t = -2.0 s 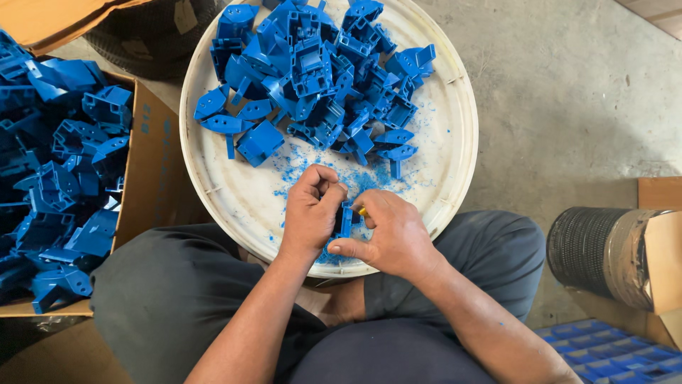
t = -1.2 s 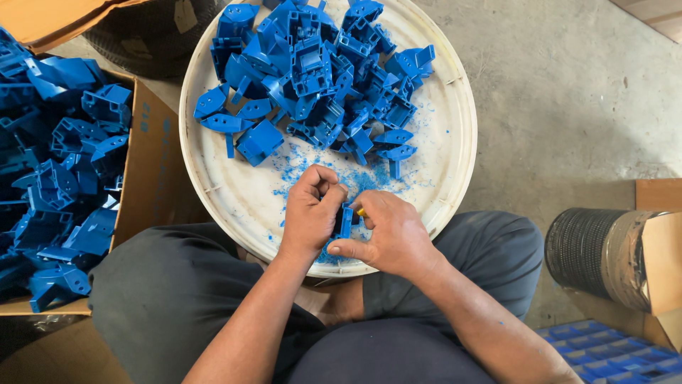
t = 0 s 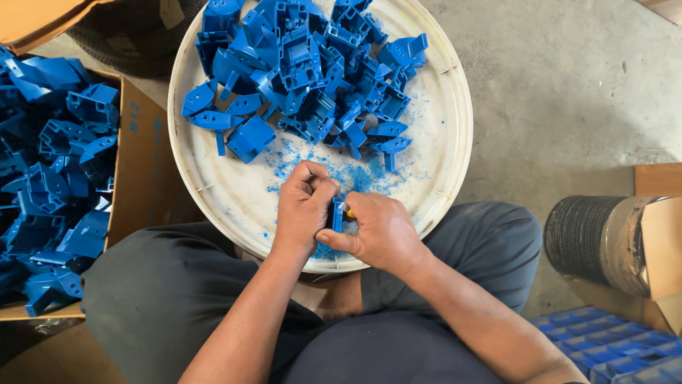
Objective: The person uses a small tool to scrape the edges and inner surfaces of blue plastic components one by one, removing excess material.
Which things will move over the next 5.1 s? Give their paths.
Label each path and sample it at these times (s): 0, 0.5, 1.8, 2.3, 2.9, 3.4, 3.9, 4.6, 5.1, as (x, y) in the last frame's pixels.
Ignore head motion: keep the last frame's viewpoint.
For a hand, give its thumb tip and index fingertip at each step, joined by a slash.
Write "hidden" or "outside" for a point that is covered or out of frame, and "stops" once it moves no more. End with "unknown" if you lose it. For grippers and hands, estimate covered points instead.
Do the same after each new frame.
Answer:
blue plastic component: (336, 214) (334, 213) (335, 212) (335, 211) (334, 210) (338, 204) (339, 197) stops
yellow utility knife: (351, 213) (354, 206) (349, 212) (349, 218) (347, 230) (367, 197) (365, 193) (360, 199) (360, 204)
left hand: (335, 183)/(328, 182) (331, 182)/(325, 178) (331, 183)/(326, 180) (330, 182)/(325, 180) (328, 183)/(323, 181) (324, 169)/(333, 189) (324, 167)/(332, 190) (330, 169)/(336, 194) (333, 169)/(334, 196)
right hand: (320, 241)/(356, 219) (321, 242)/(350, 211) (317, 236)/(353, 218) (318, 238)/(356, 224) (317, 239)/(356, 232) (347, 203)/(359, 205) (332, 222)/(359, 193) (326, 232)/(365, 207) (328, 230)/(364, 211)

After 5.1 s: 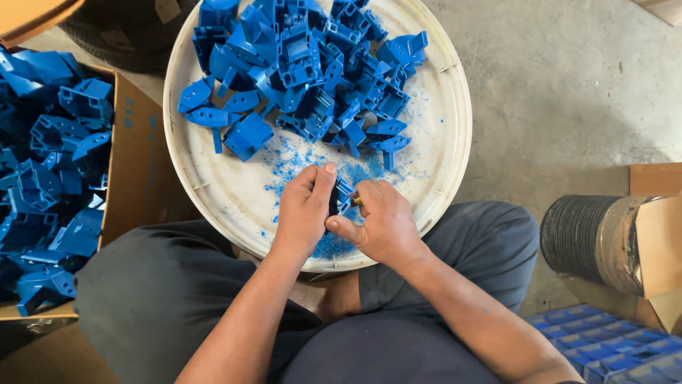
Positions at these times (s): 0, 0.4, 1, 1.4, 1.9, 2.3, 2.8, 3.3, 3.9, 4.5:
blue plastic component: (340, 196) (340, 198) (324, 200) (329, 195) (328, 198) (326, 199) (319, 201) (318, 207) stops
yellow utility knife: (357, 202) (353, 209) (359, 207) (356, 209) (354, 217) (354, 215) (353, 222) (330, 219) stops
left hand: (329, 167)/(331, 194) (329, 167)/(327, 196) (313, 175)/(317, 186) (330, 202)/(328, 203) (332, 206)/(330, 205) (332, 205)/(329, 204) (326, 192)/(317, 193) (304, 171)/(305, 191) (309, 172)/(306, 197) (311, 171)/(306, 198)
right hand: (325, 228)/(361, 208) (329, 224)/(362, 218) (331, 223)/(351, 216) (327, 229)/(352, 215) (328, 227)/(352, 219) (328, 225)/(355, 219) (331, 225)/(353, 226) (339, 223)/(333, 219) (332, 226)/(330, 216) (331, 226)/(331, 215)

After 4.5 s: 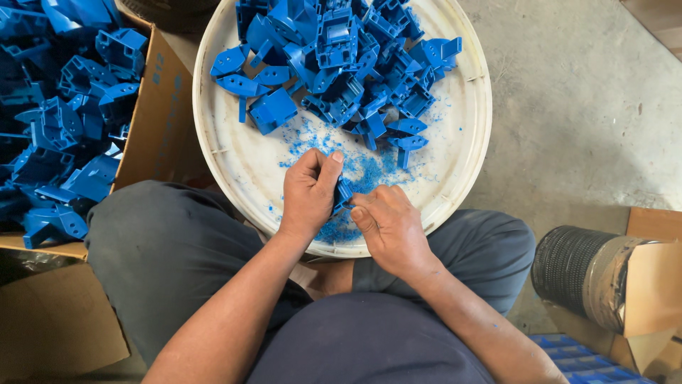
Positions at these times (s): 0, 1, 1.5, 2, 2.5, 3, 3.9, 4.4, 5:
yellow utility knife: (355, 206) (359, 201) (370, 199) (381, 197) (370, 197) (368, 198) (364, 204) (362, 206) (360, 212)
left hand: (339, 155)/(328, 181) (336, 154)/(328, 182) (330, 150)/(330, 172) (348, 157)/(344, 175) (356, 162)/(347, 181) (356, 164)/(347, 182) (358, 164)/(346, 183) (355, 162)/(344, 181) (351, 160)/(342, 179)
right hand: (351, 211)/(351, 200) (351, 206)/(353, 189) (377, 189)/(365, 178) (352, 220)/(367, 190) (336, 229)/(367, 201) (329, 238)/(365, 200) (333, 228)/(365, 208) stops

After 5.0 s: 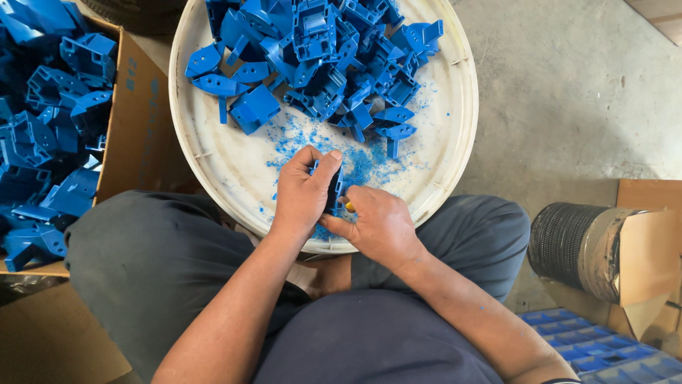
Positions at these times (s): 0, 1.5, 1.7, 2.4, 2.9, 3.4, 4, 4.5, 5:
yellow utility knife: (350, 207) (350, 209) (358, 196) (358, 202) (348, 171) (347, 185) (359, 195) (353, 195) (350, 196)
left hand: (336, 155)/(329, 175) (318, 146)/(317, 170) (309, 146)/(313, 165) (311, 144)/(315, 168) (325, 147)/(324, 169) (328, 151)/(326, 172) (319, 145)/(320, 166) stops
right hand: (321, 223)/(351, 207) (321, 218)/(358, 214) (329, 207)/(359, 209) (333, 199)/(358, 211) (352, 169)/(363, 171) (350, 186)/(359, 188) (335, 214)/(350, 191) (329, 212)/(347, 194) (326, 214)/(347, 193)

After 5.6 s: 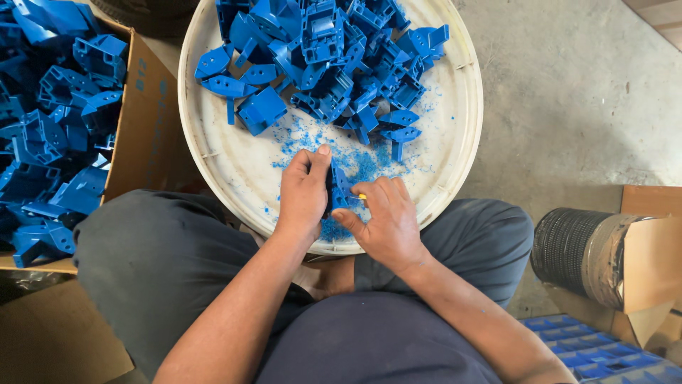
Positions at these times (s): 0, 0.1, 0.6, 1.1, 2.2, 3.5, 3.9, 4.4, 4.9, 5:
blue plastic component: (338, 188) (338, 188) (339, 189) (339, 193) (343, 180) (338, 178) (355, 179) (367, 170) (311, 166) (315, 167)
yellow utility knife: (361, 196) (360, 196) (357, 197) (358, 212) (371, 195) (374, 200) (376, 182) (388, 209) (360, 222) (356, 212)
left hand: (325, 148)/(326, 170) (325, 148)/(326, 171) (325, 149)/(326, 171) (333, 152)/(329, 173) (327, 148)/(329, 175) (319, 147)/(322, 173) (351, 167)/(340, 167) (367, 183)/(347, 170) (302, 137)/(305, 144) (305, 137)/(308, 143)
right hand: (332, 214)/(353, 192) (333, 214)/(354, 193) (332, 214)/(353, 192) (330, 222)/(355, 214) (343, 218)/(363, 201) (347, 211)/(363, 210) (362, 185)/(358, 192) (382, 195)/(373, 177) (362, 241)/(346, 220) (362, 234)/(348, 213)

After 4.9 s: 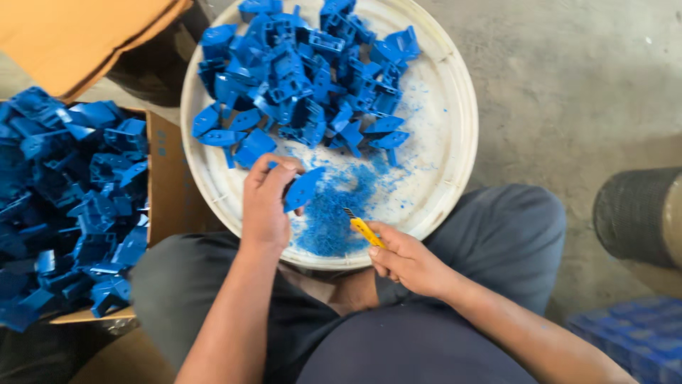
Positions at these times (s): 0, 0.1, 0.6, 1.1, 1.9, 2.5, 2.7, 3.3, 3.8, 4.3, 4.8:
blue plastic component: (302, 189) (305, 189) (326, 194) (326, 193) (326, 195) (323, 192) (326, 183) (327, 190) stops
yellow utility knife: (367, 231) (357, 223) (345, 214) (336, 224) (336, 224) (340, 221) (352, 202) (352, 209) (341, 222) (347, 212) (343, 214)
left hand: (288, 166)/(293, 172) (291, 165)/(295, 170) (316, 173)/(314, 173) (314, 172)/(312, 175) (316, 173)/(313, 177) (312, 170)/(310, 170) (318, 167)/(315, 157) (319, 169)/(315, 172) (321, 175)/(317, 178) stops
right hand: (370, 249)/(356, 232) (365, 242)/(353, 225) (352, 226)/(359, 226) (346, 233)/(349, 242) (344, 234)/(347, 238) (350, 234)/(347, 225) (362, 216)/(349, 212) (361, 222)/(358, 223) (354, 230)/(342, 238) (354, 225)/(350, 202) (351, 226)/(348, 204)

